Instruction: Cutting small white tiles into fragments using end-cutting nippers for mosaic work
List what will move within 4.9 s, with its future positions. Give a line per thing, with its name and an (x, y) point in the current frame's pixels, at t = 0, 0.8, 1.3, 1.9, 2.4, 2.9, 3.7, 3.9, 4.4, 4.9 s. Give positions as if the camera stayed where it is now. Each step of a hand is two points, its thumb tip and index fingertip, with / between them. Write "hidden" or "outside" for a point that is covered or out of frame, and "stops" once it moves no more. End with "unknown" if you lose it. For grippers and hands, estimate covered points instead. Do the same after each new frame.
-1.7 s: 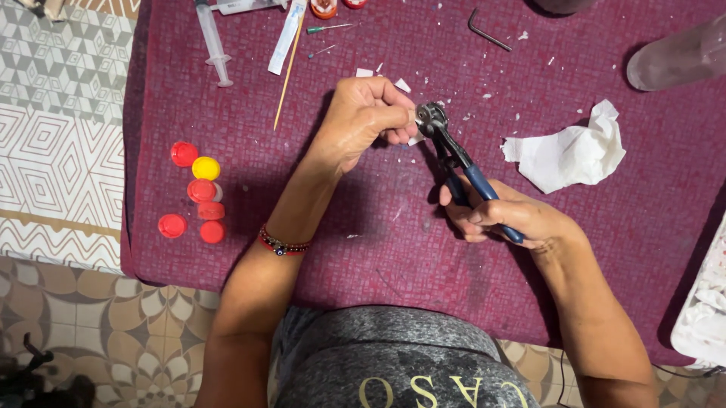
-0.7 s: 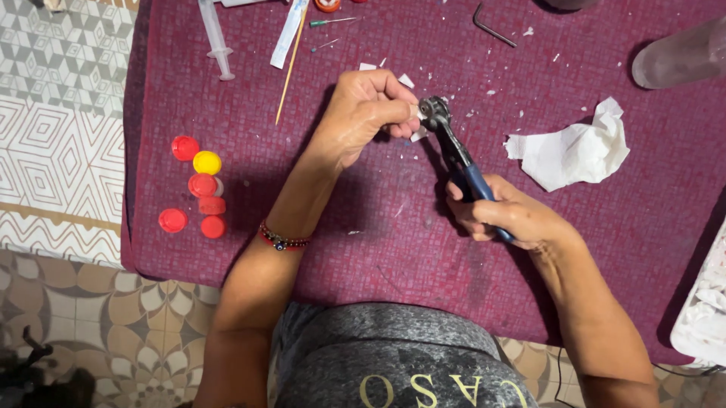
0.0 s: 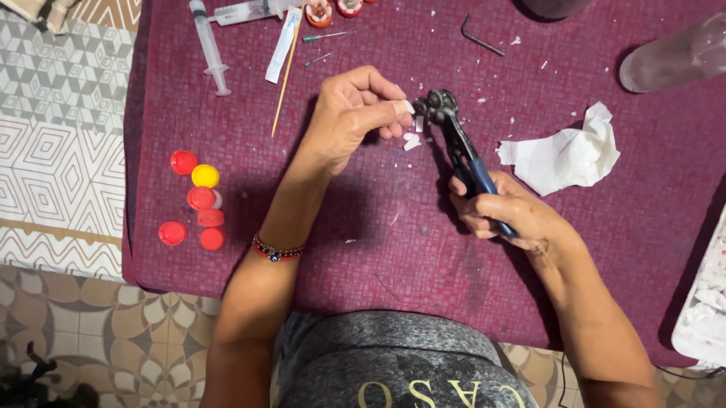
blue-handled tile nippers: (462, 153) (510, 67) (502, 73) (519, 80) (459, 153) (457, 153) (456, 153) (452, 156) stops
small white teardrop tile piece: (407, 108) (436, 136) (436, 140) (419, 101) (424, 100) (426, 104) (423, 107) (419, 109) stops
left hand: (407, 109)/(402, 101) (434, 137)/(438, 125) (432, 138)/(435, 129) (416, 111)/(425, 93) (420, 111)/(428, 88) (423, 113)/(430, 93) (422, 114)/(425, 97) (418, 115)/(419, 101) (416, 116)/(415, 105) (414, 113)/(414, 104)
right hand: (469, 210)/(464, 198) (440, 139)/(464, 111) (442, 142)/(458, 116) (469, 148)/(473, 124) (462, 220)/(430, 192) (458, 219)/(432, 197) (458, 219)/(433, 196) (457, 223)/(429, 199) (456, 230)/(430, 209) (449, 224)/(431, 209)

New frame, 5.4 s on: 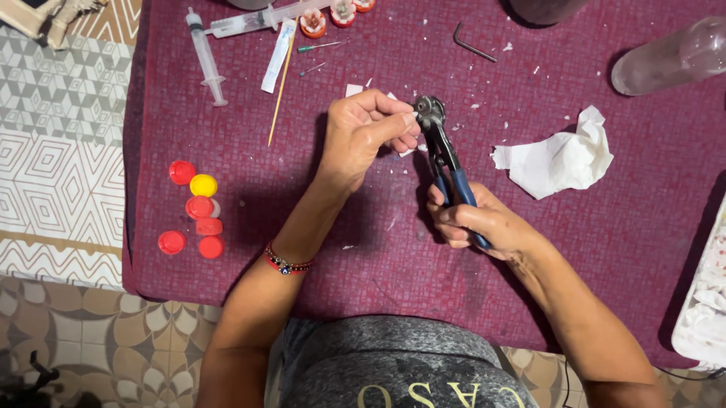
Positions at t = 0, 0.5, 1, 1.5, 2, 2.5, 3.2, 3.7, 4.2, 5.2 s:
blue-handled tile nippers: (446, 162) (453, 161) (447, 165) (446, 166) (448, 160) (477, 142) (471, 144) stops
small white teardrop tile piece: (413, 116) (412, 111) (412, 116) (413, 117) (416, 113) (425, 111) (339, 95) (380, 84) (388, 81) (388, 81)
left hand: (412, 117)/(413, 111) (410, 115)/(410, 104) (412, 119)/(412, 110) (412, 120)/(411, 112) (413, 118)/(415, 109) (408, 131)/(426, 106) (331, 89)/(346, 89) (374, 72)/(385, 88) (355, 94)/(363, 96) (383, 77)/(387, 91)
right hand: (437, 216)/(435, 207) (458, 225)/(433, 207) (467, 235)/(423, 212) (454, 234)/(422, 212) (449, 224)/(430, 203) (472, 213)/(447, 181) (473, 211)/(447, 183) stops

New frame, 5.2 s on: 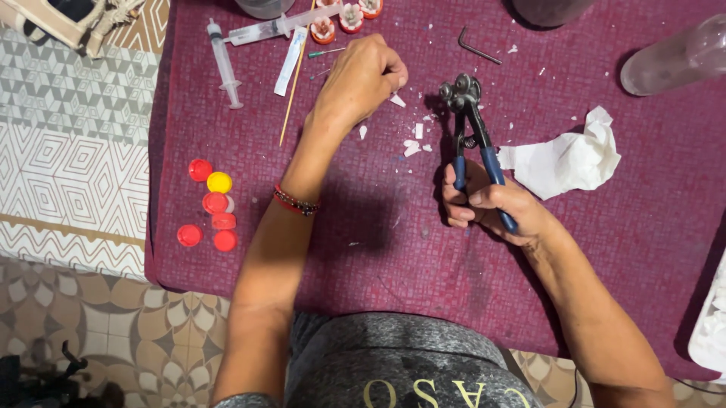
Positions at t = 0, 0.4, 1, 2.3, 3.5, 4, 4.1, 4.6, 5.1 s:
blue-handled tile nippers: (473, 143) (473, 141) (472, 140) (469, 145) (505, 130) (540, 129) (524, 128) (584, 117) (585, 120)
small white rounded tile piece: (374, 123) (374, 123) (389, 80) (426, 93) (427, 93) (438, 124) (441, 130) (454, 163) (464, 160)
left hand: (390, 79)/(393, 93) (383, 82)/(392, 58) (384, 83)/(388, 67) (434, 103)/(433, 88) (429, 95)/(432, 89) (449, 228)/(451, 222) (460, 242)/(466, 239) (444, 165)/(454, 163) (457, 164)/(456, 162)
right hand: (475, 204)/(450, 181) (475, 202)/(450, 181) (476, 201)/(449, 181) (473, 208)/(448, 186) (467, 192)/(472, 165) (477, 162)/(501, 143) (468, 172)/(494, 151) (512, 153)/(540, 127) (502, 152)/(534, 133)

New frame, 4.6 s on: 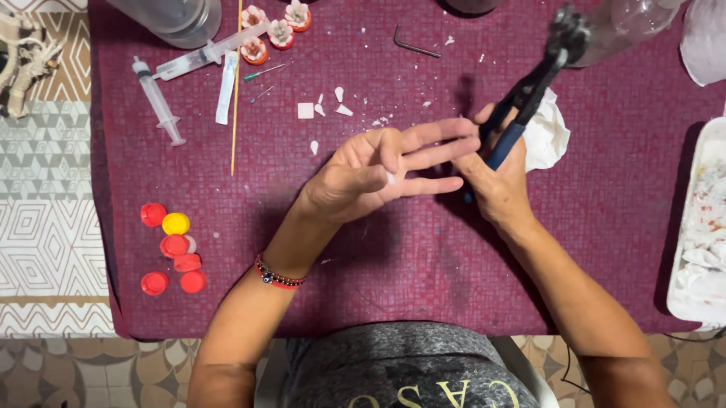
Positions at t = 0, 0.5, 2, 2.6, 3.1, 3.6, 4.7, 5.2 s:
blue-handled tile nippers: (524, 100) (523, 104) (416, 154) stops
small white rounded tile piece: (390, 178) (401, 173) (377, 104) (382, 106) stops
left hand: (383, 180)/(395, 175) (397, 176)/(398, 173) (377, 112)/(379, 89) (383, 111)/(385, 89) (383, 111)/(386, 93) stops
right hand: (461, 147)/(485, 116) (451, 149)/(479, 124) (434, 226)/(395, 199) (431, 225)/(393, 202) (432, 228)/(394, 202) (428, 232)/(395, 203) (424, 230)/(393, 204) (417, 224)/(398, 201)

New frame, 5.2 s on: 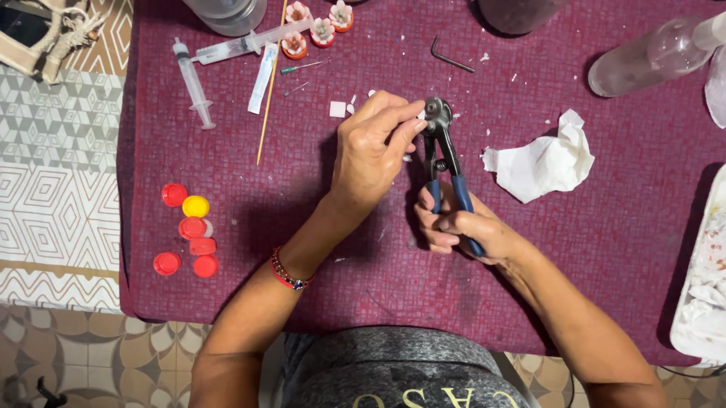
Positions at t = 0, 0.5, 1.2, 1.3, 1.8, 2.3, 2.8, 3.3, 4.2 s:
blue-handled tile nippers: (445, 165) (448, 164) (446, 168) (445, 167) (449, 161) (465, 151) (457, 154) (453, 156) (451, 157)
small white rounded tile piece: (422, 114) (424, 113) (422, 115) (422, 115) (423, 111) (429, 117) (400, 96) (362, 89) hidden
left hand: (422, 119)/(425, 103) (420, 119)/(428, 101) (421, 119)/(428, 103) (421, 119)/(428, 104) (422, 117)/(430, 100) (427, 126)/(431, 105) (400, 104)/(403, 88) (364, 92)/(364, 80) (376, 88)/(382, 93)
right hand: (440, 232)/(422, 207) (452, 235)/(419, 203) (453, 242)/(415, 210) (453, 240)/(416, 209) (442, 226)/(427, 204) (465, 222)/(436, 192) (463, 223)/(440, 199) (461, 224)/(438, 201) (458, 227)/(435, 202)

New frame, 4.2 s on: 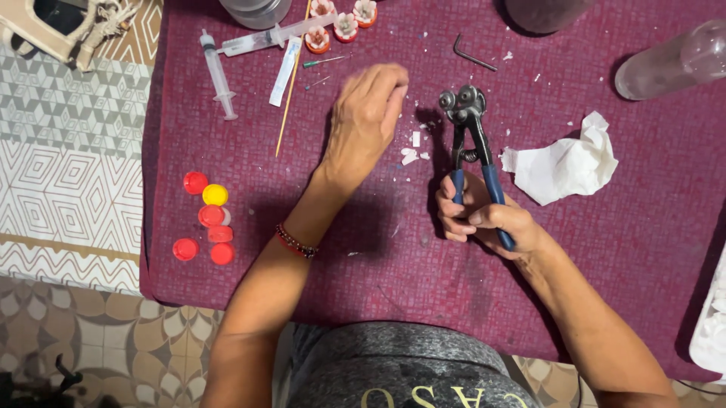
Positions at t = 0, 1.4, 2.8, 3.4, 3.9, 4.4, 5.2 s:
blue-handled tile nippers: (472, 155) (460, 168) (453, 171) stops
left hand: (399, 84)/(405, 89) (423, 123)/(426, 103) (417, 125)/(422, 108) stops
right hand: (476, 226)/(453, 200) (468, 239)/(441, 211) (455, 233)/(443, 224) (460, 237)/(441, 223) (448, 225)/(445, 224) (468, 231)/(426, 209) (466, 228)/(425, 205)

